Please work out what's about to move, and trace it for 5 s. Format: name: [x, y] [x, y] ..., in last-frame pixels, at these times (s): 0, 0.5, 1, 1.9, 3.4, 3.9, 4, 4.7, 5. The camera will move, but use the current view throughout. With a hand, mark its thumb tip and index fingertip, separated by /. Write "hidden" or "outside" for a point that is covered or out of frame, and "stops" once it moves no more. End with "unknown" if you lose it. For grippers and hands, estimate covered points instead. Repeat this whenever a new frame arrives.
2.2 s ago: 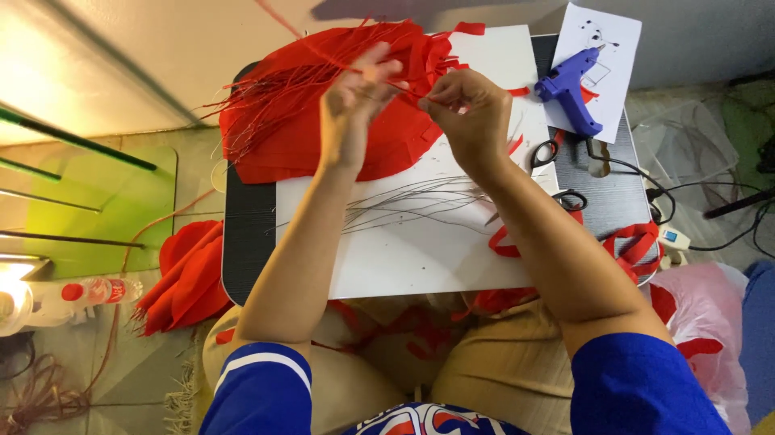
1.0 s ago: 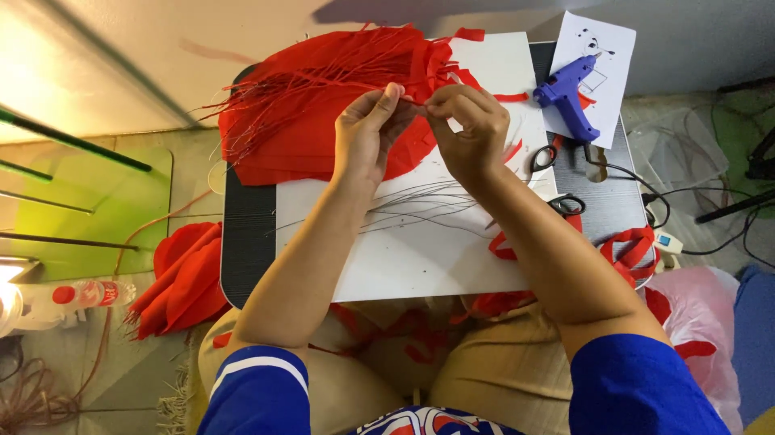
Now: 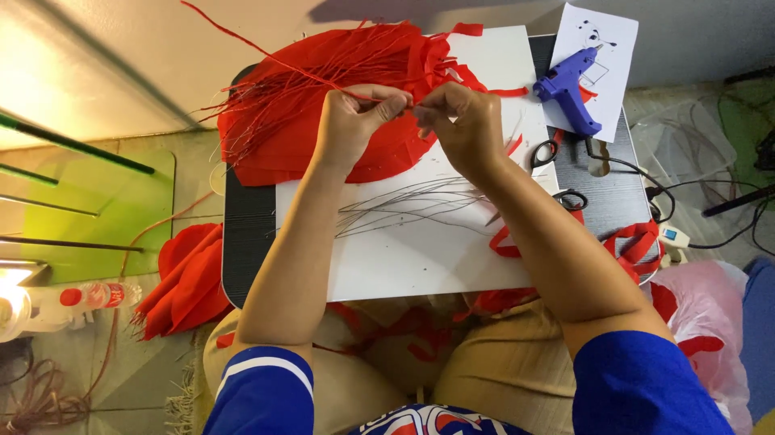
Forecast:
red-wrapped wire stem: [339, 88] [335, 92] [344, 71] [360, 81] [343, 91] [308, 79] [301, 77] [294, 71] [293, 70]
blue hot glue gun: [566, 86] [566, 86] [566, 86] [566, 86] [566, 86] [566, 86] [565, 77] [559, 15] [402, 81]
left hand: [404, 99]/[408, 96] [401, 98]/[411, 99] [370, 74]/[386, 92] [400, 89]/[407, 85] [403, 103]/[412, 101] [368, 78]/[379, 74] [358, 71]/[368, 69] [333, 59]/[344, 51] [330, 58]/[343, 51]
right hand: [414, 109]/[419, 113] [421, 101]/[426, 109] [411, 107]/[422, 118] [413, 112]/[422, 122] [415, 109]/[422, 106] [510, 52]/[515, 41] [580, 65]/[581, 43] [574, 47]/[581, 21] [424, 110]/[430, 107]

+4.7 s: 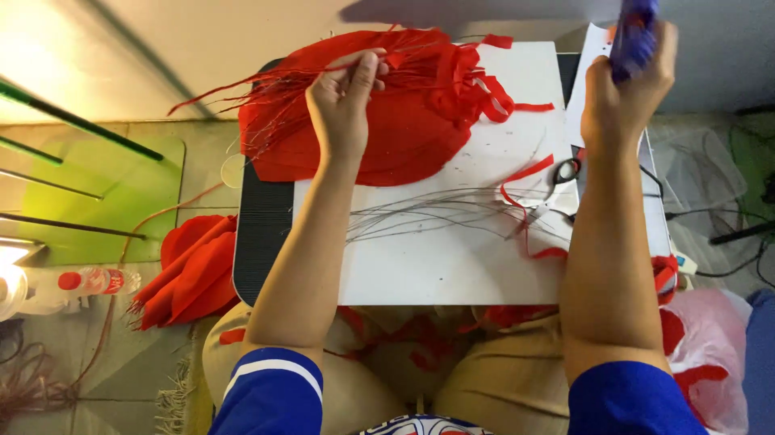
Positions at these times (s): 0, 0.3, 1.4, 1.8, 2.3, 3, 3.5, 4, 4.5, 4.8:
blue hot glue gun: [633, 36] [472, 95] [460, 106] [460, 106] [457, 107] [468, 102] [464, 104] [471, 101] [465, 104] [461, 106]
right hand: [609, 68]/[620, 43] [457, 118]/[462, 116] [446, 125]/[462, 128] [448, 124]/[469, 133] [447, 124]/[467, 134] [459, 117]/[468, 118] [452, 116]/[467, 127] [463, 113]/[481, 124] [463, 117]/[479, 127] [461, 116]/[475, 127]

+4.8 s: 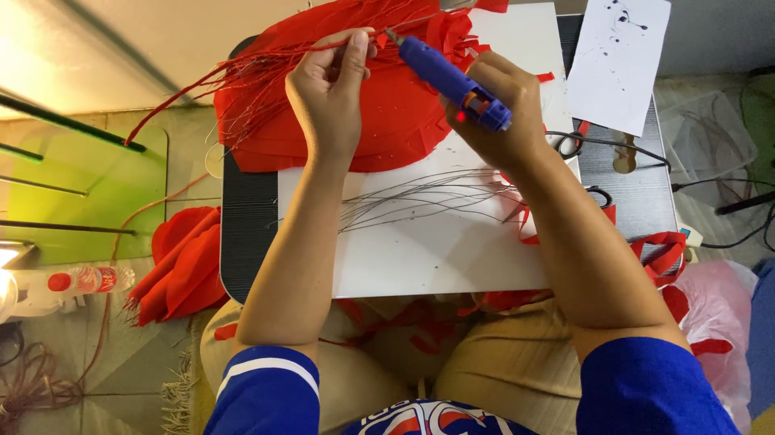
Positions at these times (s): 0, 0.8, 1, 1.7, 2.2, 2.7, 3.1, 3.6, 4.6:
red-wrapped wire stem: [300, 50] [299, 48] [299, 49] [296, 48] [301, 44] [338, 51] [372, 68] [353, 81] [379, 87]
blue hot glue gun: [452, 81] [463, 72] [463, 74] [461, 80] [527, 37] [596, 84] [575, 78] stops
left hand: [360, 38]/[370, 33] [356, 38]/[366, 30] [358, 38]/[368, 31] [353, 35]/[363, 32] [347, 34]/[360, 33] [373, 44]/[390, 45] [413, 66]/[425, 73] [425, 75]/[428, 72] [455, 128]/[474, 139]
right hand: [453, 92]/[468, 103] [459, 87]/[476, 101] [463, 87]/[478, 100] [479, 97]/[481, 96] [549, 67]/[571, 16] [548, 27]/[560, 37] [484, 76]/[452, 86] [465, 61]/[458, 86] [469, 147]/[457, 152]

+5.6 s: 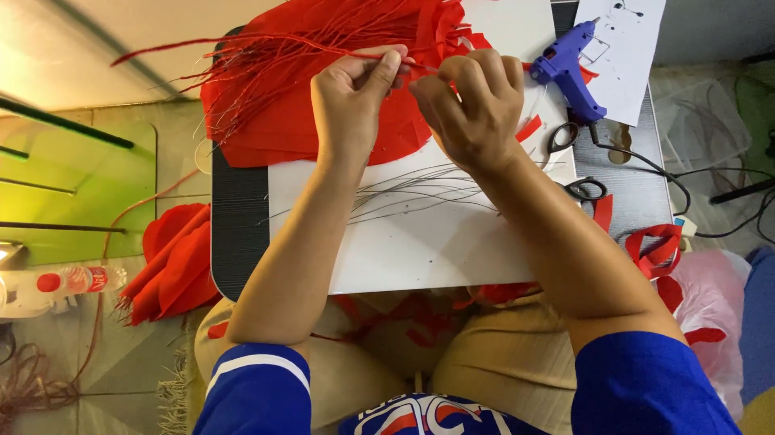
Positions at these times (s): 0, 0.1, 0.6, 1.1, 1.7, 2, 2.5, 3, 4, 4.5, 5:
red-wrapped wire stem: [327, 50] [328, 49] [336, 40] [374, 60] [369, 48] [382, 42] [400, 37] [372, 57] [375, 45] [379, 47] [365, 37]
left hand: [396, 56]/[404, 49] [398, 56]/[405, 51] [409, 64]/[416, 63] [434, 91]/[445, 98] [395, 55]/[403, 32] [406, 64]/[422, 51] [428, 78]/[421, 62] [417, 75]/[425, 79] [400, 60]/[406, 45] [404, 71]/[410, 59] [384, 54]/[386, 37]
right hand: [435, 63]/[429, 92] [437, 61]/[434, 90] [432, 70]/[435, 81] [436, 109]/[439, 106] [423, 108]/[434, 108] [412, 118]/[427, 116] [424, 89]/[429, 89] [430, 112]/[433, 109] [427, 102]/[436, 112] [436, 111]/[403, 131] [432, 79]/[447, 90]

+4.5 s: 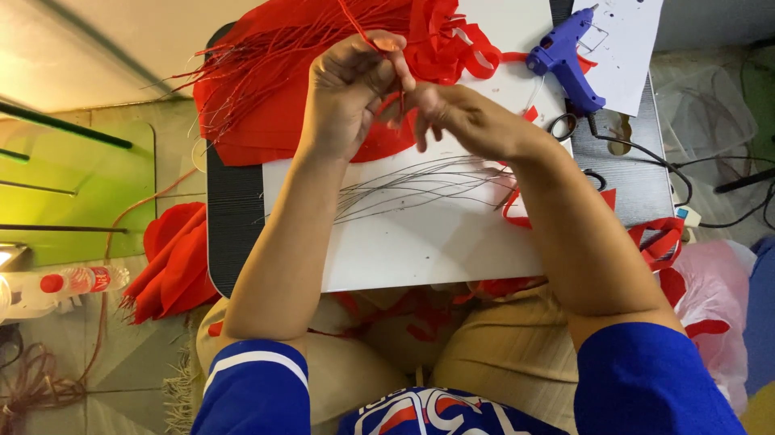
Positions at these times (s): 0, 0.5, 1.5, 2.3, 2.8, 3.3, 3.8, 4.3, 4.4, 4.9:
red-wrapped wire stem: [366, 39] [351, 28] [363, 18] [359, 32] [321, 24] [373, 42] [368, 34] [365, 47] [365, 45] [378, 46]
left hand: [392, 63]/[397, 50] [371, 46]/[373, 28] [382, 42]/[397, 37] [378, 51]/[388, 36] [342, 40]/[328, 8] [412, 70]/[413, 58] [408, 67]/[412, 59] [408, 71]/[412, 65] [406, 70]/[412, 60] [418, 85]/[428, 68]
right hand: [425, 103]/[394, 125] [423, 71]/[438, 82] [452, 45]/[449, 41] [455, 52]/[441, 40] [445, 54]/[436, 45] [446, 57]/[435, 44] [439, 57]/[445, 34] [431, 61]/[436, 38] [427, 66]/[427, 40] [435, 61]/[441, 34]

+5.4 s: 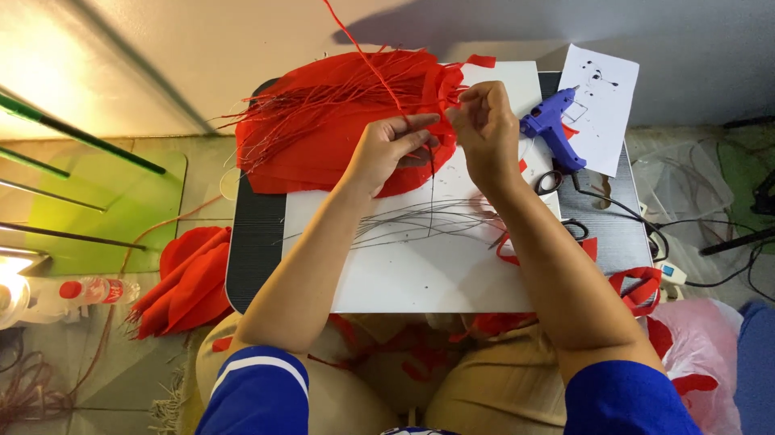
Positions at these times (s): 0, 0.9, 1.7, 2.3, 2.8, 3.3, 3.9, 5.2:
red-wrapped wire stem: [398, 105] [409, 103] [375, 100] [381, 98] [385, 96] [386, 100] [385, 105] [373, 99]
left hand: [428, 135]/[435, 119] [434, 138]/[446, 126] [414, 107]/[415, 118] [411, 105]/[418, 114] [419, 118]/[419, 122] [414, 118]/[422, 114] [419, 119]/[420, 119] [388, 103]/[426, 87]
right hand: [457, 112]/[463, 99] [462, 104]/[469, 103] [460, 110]/[448, 83] [458, 109]/[448, 80] [470, 102]/[462, 72] [477, 98]/[463, 86] [440, 123]/[443, 111] [432, 122]/[418, 135]

